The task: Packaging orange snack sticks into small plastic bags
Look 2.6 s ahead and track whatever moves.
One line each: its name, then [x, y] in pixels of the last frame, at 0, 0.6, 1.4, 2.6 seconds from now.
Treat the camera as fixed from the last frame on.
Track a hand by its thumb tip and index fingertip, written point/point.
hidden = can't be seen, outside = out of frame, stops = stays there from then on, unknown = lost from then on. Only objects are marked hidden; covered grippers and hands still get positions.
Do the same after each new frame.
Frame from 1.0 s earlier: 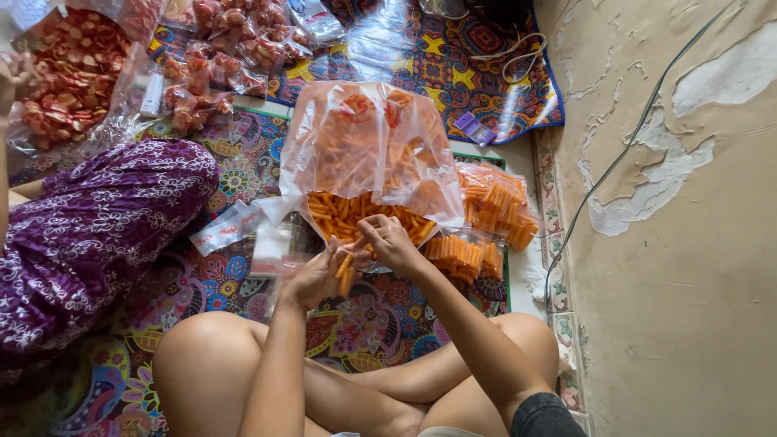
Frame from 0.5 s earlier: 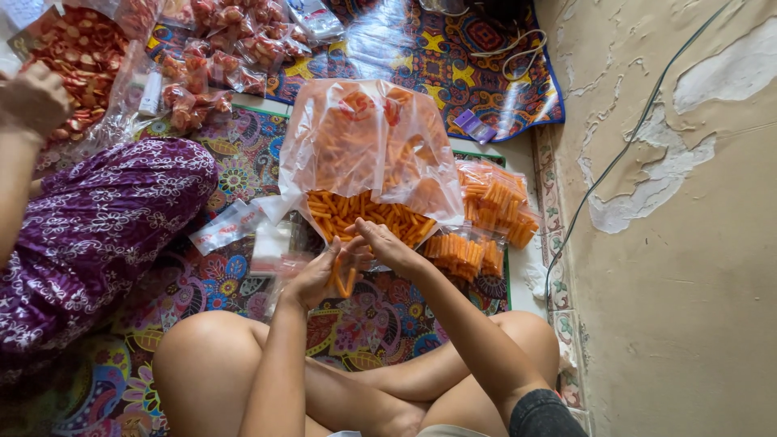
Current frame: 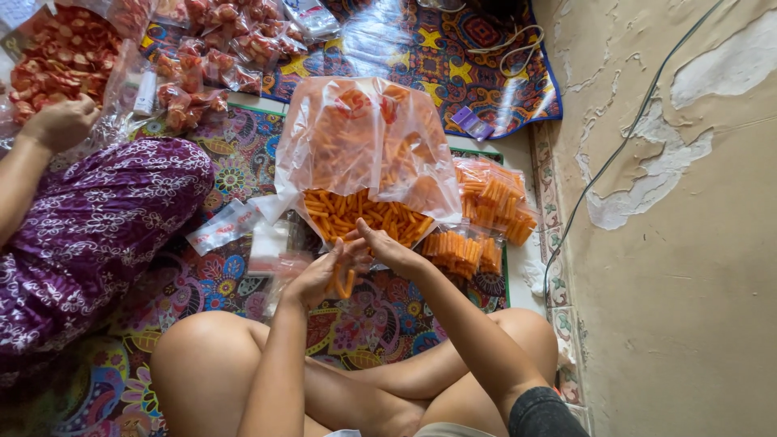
small clear plastic bag with orange snack sticks: [344, 277] [346, 279] [359, 254] [358, 281]
left hand: [343, 235]/[369, 240] [342, 237]/[368, 246] [356, 256]/[360, 249] [343, 241]/[379, 258]
right hand: [348, 217]/[334, 241] [359, 218]/[342, 238] [367, 229]/[366, 230] [362, 267]/[357, 270]

